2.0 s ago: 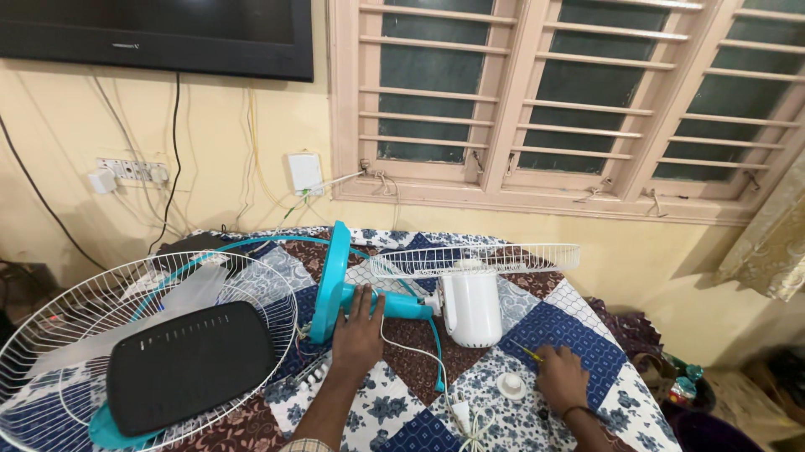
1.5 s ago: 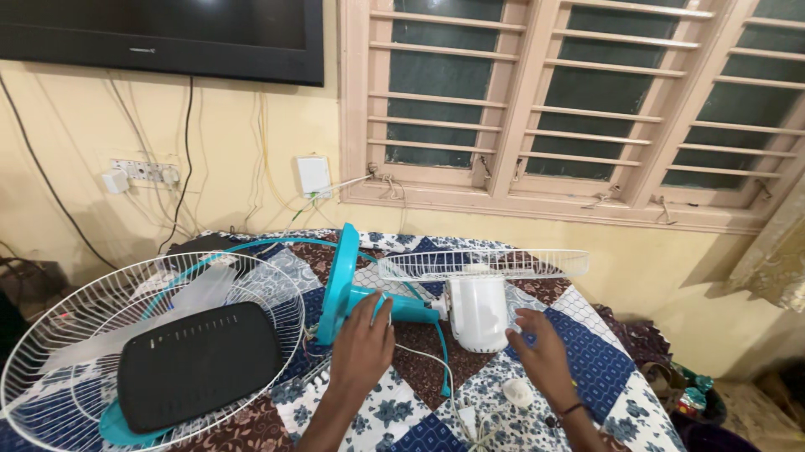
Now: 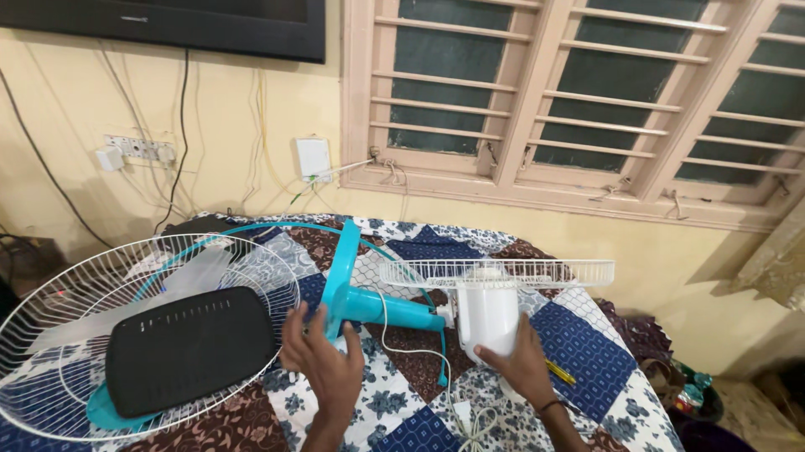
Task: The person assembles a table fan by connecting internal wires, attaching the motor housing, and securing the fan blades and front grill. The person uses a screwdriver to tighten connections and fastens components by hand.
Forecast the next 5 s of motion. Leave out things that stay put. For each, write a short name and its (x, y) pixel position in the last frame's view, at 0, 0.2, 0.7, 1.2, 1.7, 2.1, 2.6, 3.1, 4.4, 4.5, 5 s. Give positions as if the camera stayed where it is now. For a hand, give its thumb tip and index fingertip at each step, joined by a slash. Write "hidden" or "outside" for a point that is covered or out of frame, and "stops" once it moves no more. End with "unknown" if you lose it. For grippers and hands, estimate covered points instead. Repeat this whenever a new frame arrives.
teal and white table fan body with rear grill: (458, 309) (451, 310) (451, 310) (451, 310) (451, 310) (454, 306) (450, 294) (443, 290) (442, 310) (441, 310) (447, 298)
white wire front grill: (145, 334) (145, 334) (145, 334) (139, 343) (144, 350) (152, 349) (140, 353) stops
left hand: (350, 325)/(321, 306) (369, 358)/(359, 340) (285, 377)/(283, 374) (270, 373)/(253, 362) (274, 371)/(277, 371) (315, 346)/(294, 314) (332, 307)/(321, 298) (336, 295)/(323, 295) (321, 302)/(284, 289) (328, 294)/(289, 276) (346, 278)/(318, 257)
right hand: (475, 348)/(519, 313) (492, 350)/(523, 323) (418, 393)/(419, 381) (408, 392)/(409, 382) (428, 374)/(430, 366) (477, 344)/(525, 322) (462, 334)/(507, 302) (507, 280)/(529, 268) (481, 439)/(498, 427) (523, 406)/(533, 395) (570, 386)/(583, 353)

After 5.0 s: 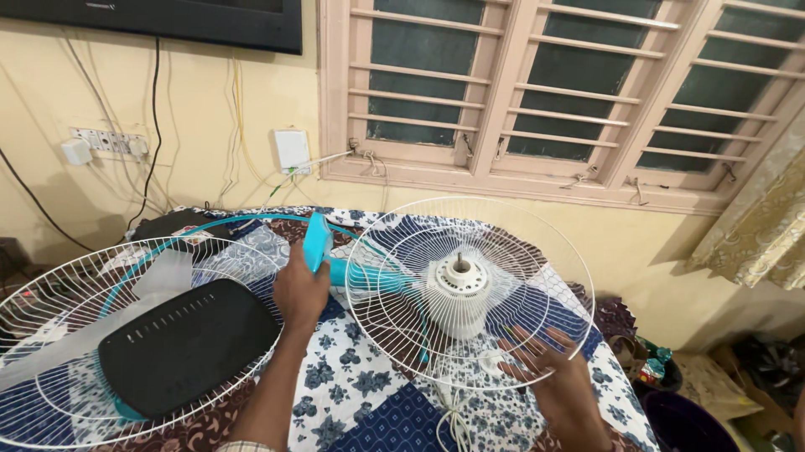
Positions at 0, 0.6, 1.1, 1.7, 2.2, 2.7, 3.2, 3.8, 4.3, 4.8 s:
teal and white table fan body with rear grill: (425, 281) (414, 267) (409, 263) (405, 272) stops
black slotted base plate: (187, 347) (187, 347) (187, 347) (187, 347) (187, 347) (167, 349) (231, 319) (526, 312) (609, 391) (532, 371)
left hand: (327, 264)/(299, 244) (316, 282)/(302, 293) (313, 282)/(300, 288) (319, 305)/(301, 283) (180, 346)/(131, 326) (91, 359)/(51, 353) (165, 380)/(129, 372) (351, 338)/(347, 328) (413, 338)/(409, 329) (401, 337)/(397, 329)
right hand: (535, 354)/(548, 325) (513, 348)/(520, 325) (508, 341)/(517, 327) (455, 340)/(486, 308) (329, 375)/(330, 357) (329, 378)/(330, 363) (328, 364)/(327, 352) (537, 355)/(547, 338) (646, 408)/(656, 413) (567, 377)/(583, 369)

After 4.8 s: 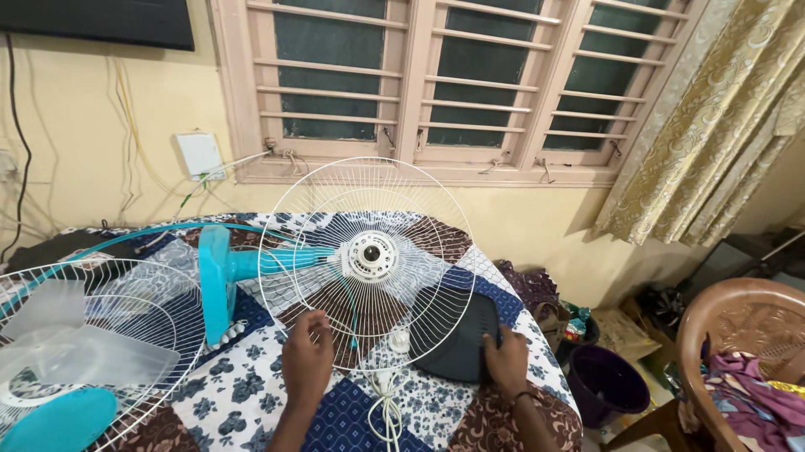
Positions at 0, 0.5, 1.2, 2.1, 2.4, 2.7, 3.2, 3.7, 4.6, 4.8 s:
translucent three-blade fan propeller: (53, 357) (53, 357) (47, 341) (25, 333) (104, 301) (252, 277) (334, 297) (348, 315) (404, 299) (397, 298)
left hand: (325, 322)/(321, 315) (261, 320)/(258, 308) (74, 360)/(30, 362) (57, 375)/(55, 352) (102, 346)/(111, 322) (236, 315)/(242, 296) (303, 305)/(308, 293) (316, 318)/(325, 307) (291, 316)/(279, 301) (294, 322)/(278, 304)
right hand: (487, 334)/(500, 326) (392, 312)/(400, 295) (166, 364)/(161, 344) (140, 354)/(147, 331) (197, 329)/(187, 323) (334, 274)/(321, 273) (413, 292)/(427, 275) (350, 348)/(361, 282) (402, 328)/(422, 278) (392, 324)/(412, 277)

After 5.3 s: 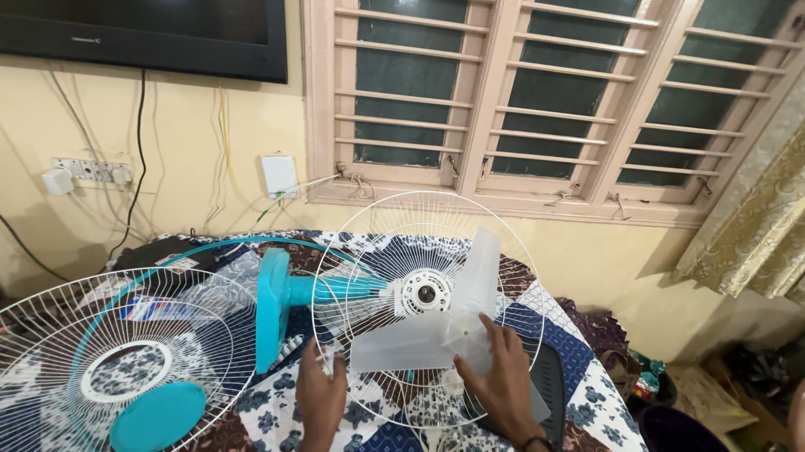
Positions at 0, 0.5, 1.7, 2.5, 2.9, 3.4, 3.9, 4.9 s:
translucent three-blade fan propeller: (465, 334) (468, 297) (462, 284) (453, 287) (454, 285) (432, 290) stops
left hand: (338, 358)/(313, 340) (346, 296)/(335, 274) (425, 302)/(417, 286) (428, 307)/(421, 292) (423, 309)/(421, 308) (422, 318)/(419, 288) (412, 334)/(408, 305) (409, 340)/(403, 309)
right hand: (459, 363)/(485, 314) (456, 325)/(488, 283) (454, 304)/(478, 273) (446, 310)/(471, 279) (449, 305)/(471, 277) (430, 317)/(453, 276) (427, 317)/(448, 282) (425, 319)/(443, 283)

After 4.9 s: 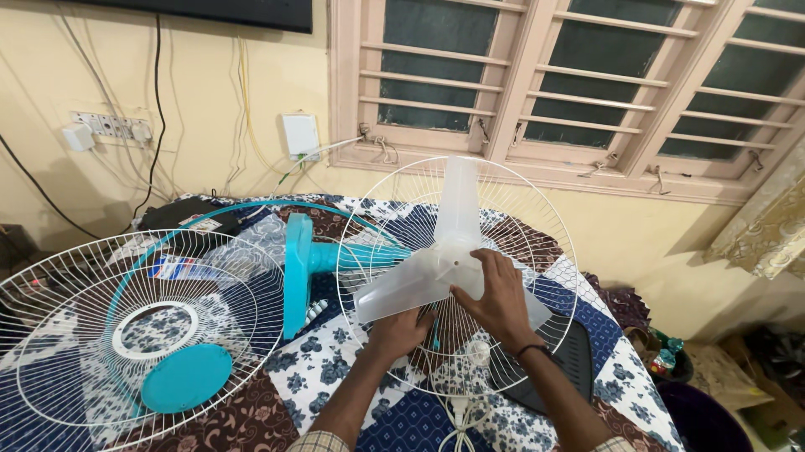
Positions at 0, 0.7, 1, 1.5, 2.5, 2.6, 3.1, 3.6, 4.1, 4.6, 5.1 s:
left hand: (434, 313)/(429, 282) (435, 265)/(421, 229) (449, 270)/(434, 241) (440, 269)/(438, 238) (455, 267)/(456, 261) (455, 267)/(457, 259) (455, 269)/(457, 261) (453, 272)/(455, 264) (450, 287)/(453, 263) (461, 280)/(452, 258) (459, 284)/(452, 258)
right hand: (454, 293)/(474, 256) (451, 292)/(466, 249) (447, 294)/(465, 250) (458, 294)/(467, 257) (488, 253)/(489, 230) (480, 246)/(479, 219) (467, 264)/(472, 234) (459, 281)/(482, 278) (494, 297)/(515, 275) (499, 298)/(511, 275) (546, 319)/(564, 297)

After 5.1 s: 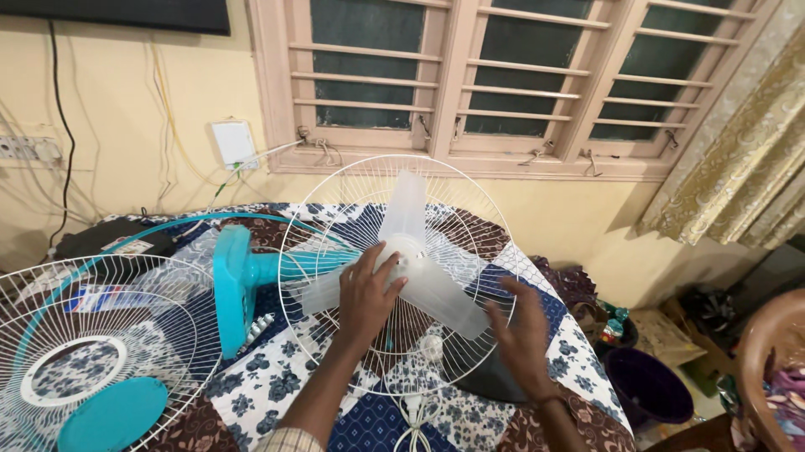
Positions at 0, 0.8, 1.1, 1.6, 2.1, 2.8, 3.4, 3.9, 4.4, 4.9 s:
black slotted base plate: (487, 357) (494, 352) (497, 351) (528, 351) (536, 356) stops
small round white blade cap: (430, 347) (430, 347) (430, 347) (430, 347) (430, 347) (455, 355) (531, 317) (494, 293) (457, 310) (454, 312)
left hand: (406, 281)/(396, 256) (420, 359)/(420, 350) (426, 363)/(425, 355) (412, 351)/(411, 344) (395, 342)/(397, 335) (386, 336)/(388, 327) (387, 326)/(393, 312) (378, 271)/(378, 252) (397, 283)/(367, 241) (394, 282)/(364, 242)
right hand: (489, 306)/(505, 283) (473, 364)/(480, 330) (453, 362)/(459, 330) (486, 363)/(485, 330) (447, 371)/(456, 332) (457, 360)/(462, 328) (530, 313)/(533, 310) (491, 300)/(499, 286) (476, 307)/(454, 302) (465, 314)/(451, 308)

